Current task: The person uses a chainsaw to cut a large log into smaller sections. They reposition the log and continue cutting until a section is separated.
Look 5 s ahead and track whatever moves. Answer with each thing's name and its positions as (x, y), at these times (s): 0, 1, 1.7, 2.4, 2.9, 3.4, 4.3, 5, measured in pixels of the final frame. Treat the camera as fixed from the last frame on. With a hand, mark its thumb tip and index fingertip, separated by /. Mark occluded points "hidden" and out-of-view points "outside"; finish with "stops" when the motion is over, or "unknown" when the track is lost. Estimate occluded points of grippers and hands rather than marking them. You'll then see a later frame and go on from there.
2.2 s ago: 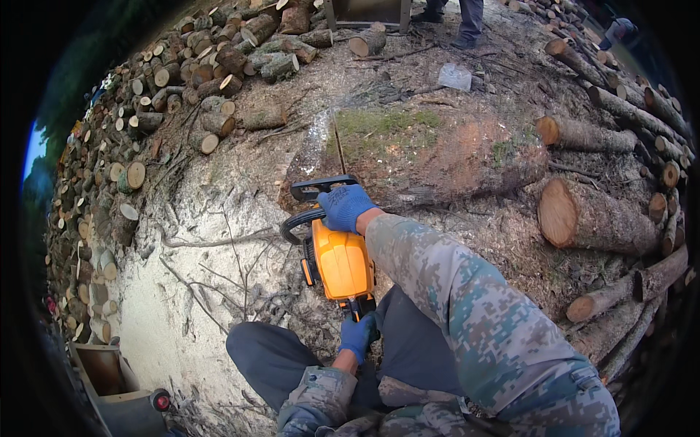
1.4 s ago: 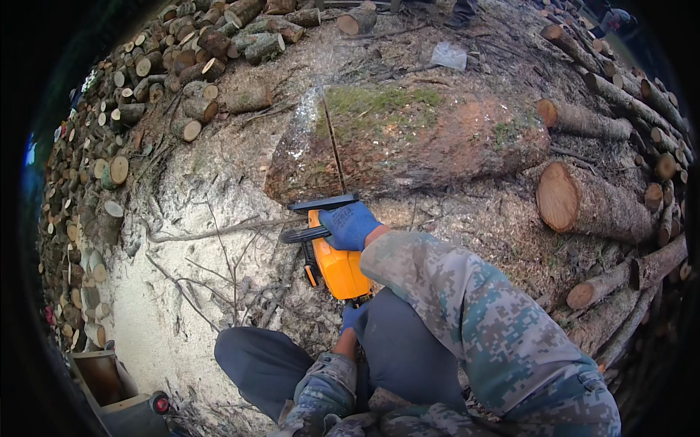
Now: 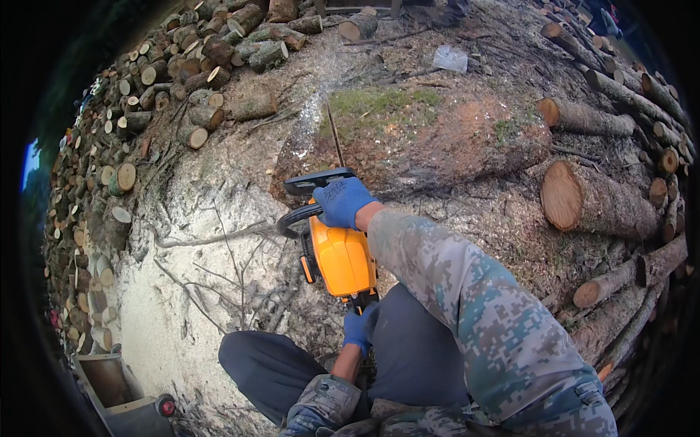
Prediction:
orange chainsaw: (339, 247) (346, 255) (353, 266) (337, 258) (342, 243) (347, 246) (353, 267) (342, 251)
right hand: (326, 212)/(326, 201) (333, 226)/(336, 212) (348, 241)/(345, 229) (328, 232)/(328, 219) (327, 205)/(328, 195) (333, 211)/(333, 195) (348, 242)/(346, 231) (331, 215)/(332, 204)

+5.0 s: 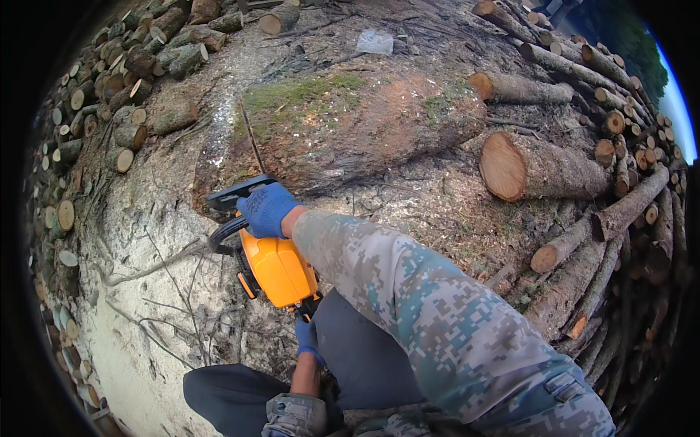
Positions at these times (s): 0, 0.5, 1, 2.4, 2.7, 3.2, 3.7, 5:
left hand: (315, 314)/(314, 313) (320, 313)/(321, 318) (328, 309)/(322, 305) (328, 307)/(322, 304) (325, 311)/(323, 309) (324, 315)/(324, 316) (322, 313)/(320, 310) (323, 300)/(321, 297)
right hand: (254, 225)/(252, 213) (245, 208)/(244, 197) (264, 236)/(261, 222) (265, 230)/(260, 217) (257, 225)/(253, 208) (250, 212)/(247, 197) (257, 226)/(253, 211) (268, 239)/(264, 224)

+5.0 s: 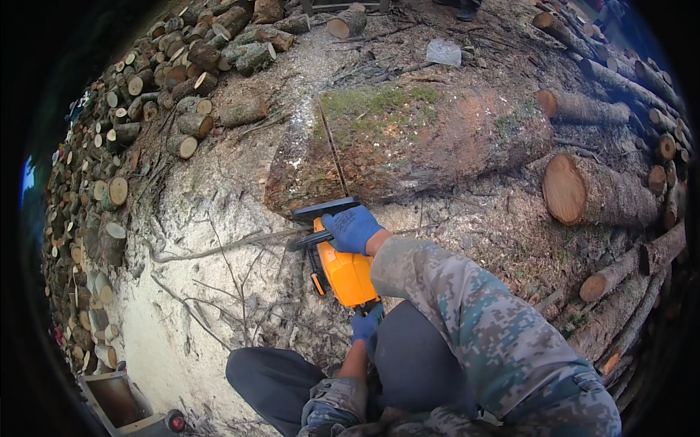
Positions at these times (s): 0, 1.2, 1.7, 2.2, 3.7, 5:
orange chainsaw: (345, 265) (347, 285) (342, 285) (345, 255) (340, 257) (339, 255)
left hand: (377, 304)/(375, 301) (367, 323)/(374, 323) (368, 321)/(372, 321) (381, 317)/(377, 317) (363, 316)/(377, 310) (374, 319)/(373, 319)
right hand: (335, 240)/(333, 225) (340, 262)/(334, 246) (336, 258)/(332, 245) (329, 218)/(329, 204) (325, 218)/(325, 204) (324, 220)/(326, 203)

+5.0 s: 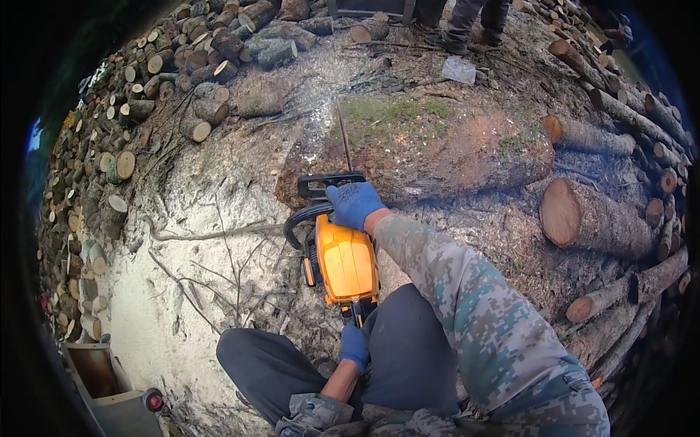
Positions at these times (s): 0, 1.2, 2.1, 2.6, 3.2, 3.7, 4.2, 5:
orange chainsaw: (345, 251) (342, 255) (346, 271) (346, 257) (348, 252) (346, 270) (348, 269) (354, 261)
right hand: (335, 216)/(339, 200) (335, 217)/(337, 202) (343, 239)/(342, 224) (338, 219)/(339, 205) (341, 218)/(342, 205) (341, 236)/(343, 223) (342, 233)/(344, 220) (345, 229)/(347, 220)

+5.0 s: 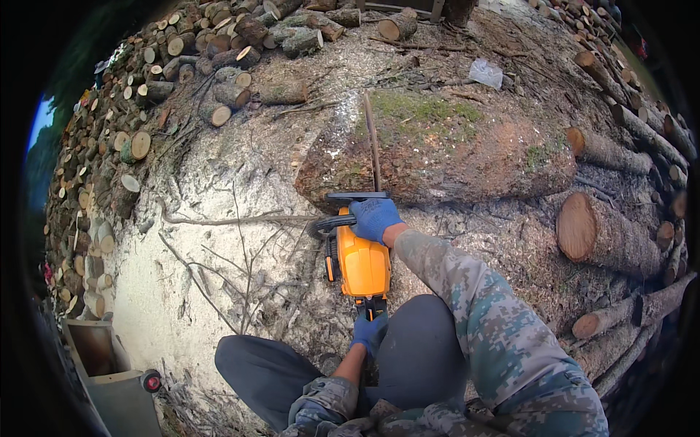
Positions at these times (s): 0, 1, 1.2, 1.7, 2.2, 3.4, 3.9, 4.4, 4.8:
orange chainsaw: (362, 257) (353, 272) (353, 269) (354, 271) (353, 274) (354, 282) (354, 283) (356, 288) (366, 284)
short thick log section: (334, 158) (334, 158) (334, 158) (334, 158) (334, 158) (334, 158) (334, 158) (320, 147) (299, 149)
left hand: (385, 313)/(383, 311) (371, 324)/(367, 319) (368, 328)/(364, 322) (370, 327)/(367, 321) (373, 325)/(370, 319) (377, 321)/(376, 316) (374, 321)/(373, 315) (365, 210)/(367, 180) (274, 191)/(265, 163)
right hand: (356, 224)/(359, 214) (346, 239)/(348, 230) (346, 232)/(348, 224) (345, 234)/(347, 226) (346, 239)/(345, 231) (345, 259)/(343, 246) (343, 260)/(342, 246) (342, 260)/(341, 254) (360, 258)/(361, 251)

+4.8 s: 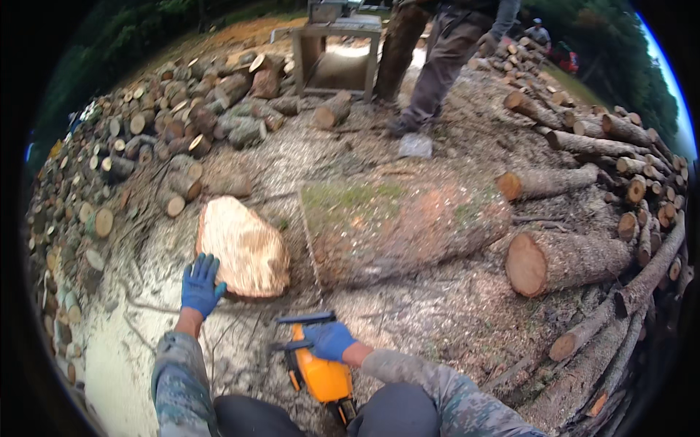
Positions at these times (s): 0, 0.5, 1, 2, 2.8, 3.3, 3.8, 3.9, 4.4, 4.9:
orange chainsaw: (319, 367) (311, 368) (308, 368) (317, 369) (292, 355) (376, 329) (404, 319) (406, 320) (403, 313) (400, 316)
short thick log section: (243, 248) (132, 303) stops
left hand: (224, 287)/(214, 260) (174, 417)/(179, 423) (216, 371)/(213, 366) (320, 340)/(316, 333) (287, 337)/(282, 328) (400, 306)/(393, 300) (431, 294)/(427, 283) (436, 292)/(433, 281) (432, 285)/(429, 276) (423, 286)/(417, 278)
right hand: (309, 344)/(309, 338) (301, 348)/(299, 337) (296, 345)/(300, 338) (358, 398)/(362, 385) (360, 404)/(364, 395) (376, 364)/(381, 358) (397, 356)/(401, 351) (399, 355)/(402, 351) (392, 352)/(395, 347) (393, 356)/(396, 349)

